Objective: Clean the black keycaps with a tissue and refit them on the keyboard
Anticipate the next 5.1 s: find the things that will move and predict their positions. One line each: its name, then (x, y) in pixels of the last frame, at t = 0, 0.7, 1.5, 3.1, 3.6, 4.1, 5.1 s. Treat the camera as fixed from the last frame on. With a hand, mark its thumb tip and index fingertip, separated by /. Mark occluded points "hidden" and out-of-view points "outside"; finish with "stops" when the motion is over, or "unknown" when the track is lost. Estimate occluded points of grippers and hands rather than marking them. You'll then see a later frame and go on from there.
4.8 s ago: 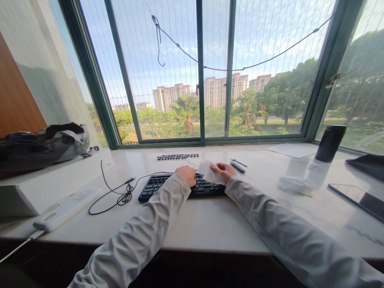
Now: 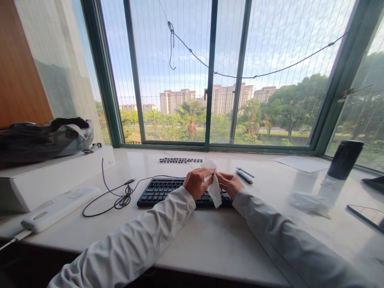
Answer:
left hand: (215, 178)/(218, 171) (213, 181)/(216, 165) (214, 181)/(215, 165) (213, 176)/(211, 161) (214, 176)/(216, 170) (215, 178)/(215, 173) (214, 178)/(216, 174)

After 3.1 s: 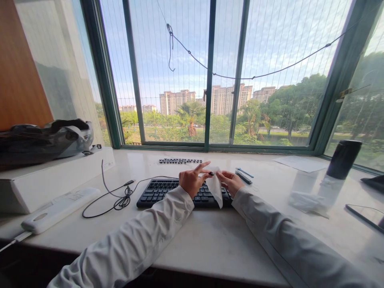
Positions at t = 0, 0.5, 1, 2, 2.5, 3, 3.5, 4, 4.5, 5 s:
black keycap: (211, 174) (213, 173) (214, 175) (213, 174) (212, 174) (211, 176) (211, 177) (211, 179) (201, 172) (192, 185)
left hand: (212, 176)/(210, 161) (213, 176)/(214, 171) (214, 178)/(214, 174) (213, 178)/(215, 175) (214, 178)/(213, 171) (212, 178)/(213, 166) (214, 180)/(212, 168) (215, 182)/(214, 176) (202, 176)/(202, 172) (193, 187)/(193, 183)

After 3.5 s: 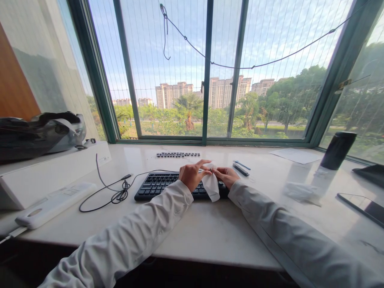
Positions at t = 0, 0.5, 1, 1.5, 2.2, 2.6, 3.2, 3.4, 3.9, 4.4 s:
black keycap: (209, 170) (209, 172) (199, 165) (191, 178) (190, 182) (190, 181) (191, 180) (191, 180) hidden hidden
left hand: (212, 172)/(210, 161) (213, 174)/(212, 169) (200, 169)/(200, 165) (191, 180)/(191, 176) (191, 182)/(191, 178) (191, 182)/(190, 178) (193, 181)/(190, 178) (194, 181)/(190, 178) (193, 182)/(188, 176) (193, 178)/(187, 175)

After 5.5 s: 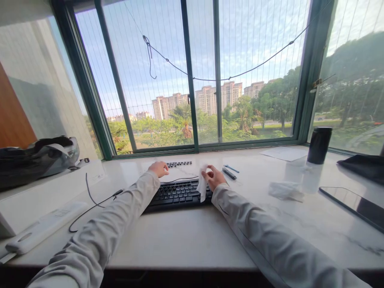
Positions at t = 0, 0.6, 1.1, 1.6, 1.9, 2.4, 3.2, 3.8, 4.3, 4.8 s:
black keycap: hidden hidden hidden (197, 166) (199, 170) (197, 173) (196, 174) hidden hidden hidden
left hand: (170, 173)/(168, 170) (177, 167)/(175, 166) (181, 161)/(179, 163) (197, 169)/(196, 172) (198, 175)/(197, 177) (197, 177)/(198, 171) (199, 175)/(197, 173) (200, 174)/(198, 176) (199, 173)/(198, 176) (198, 173)/(199, 172)

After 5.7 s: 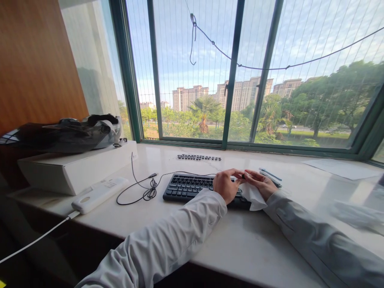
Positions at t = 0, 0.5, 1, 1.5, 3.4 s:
left hand: (246, 178)/(246, 174) (250, 179)/(246, 174) (246, 178)/(243, 174) (244, 179)/(244, 173) (242, 174)/(242, 166)

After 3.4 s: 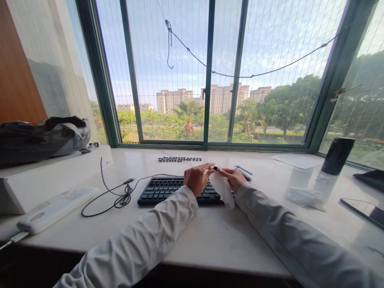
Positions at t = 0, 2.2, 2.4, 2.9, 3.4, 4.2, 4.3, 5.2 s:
white tissue: (221, 187) (225, 194) (226, 193) (225, 194) (226, 189) (222, 192) (224, 193) (226, 194)
black keycap: (215, 168) (213, 173) (213, 174) (215, 173) (215, 173) hidden hidden (219, 176)
left hand: (215, 171)/(216, 164) (217, 176)/(213, 174) (216, 176)/(212, 174) (217, 177)/(214, 173) (216, 176)/(214, 173) (215, 175)/(217, 171) (217, 177)/(218, 173) (219, 180)/(218, 176)

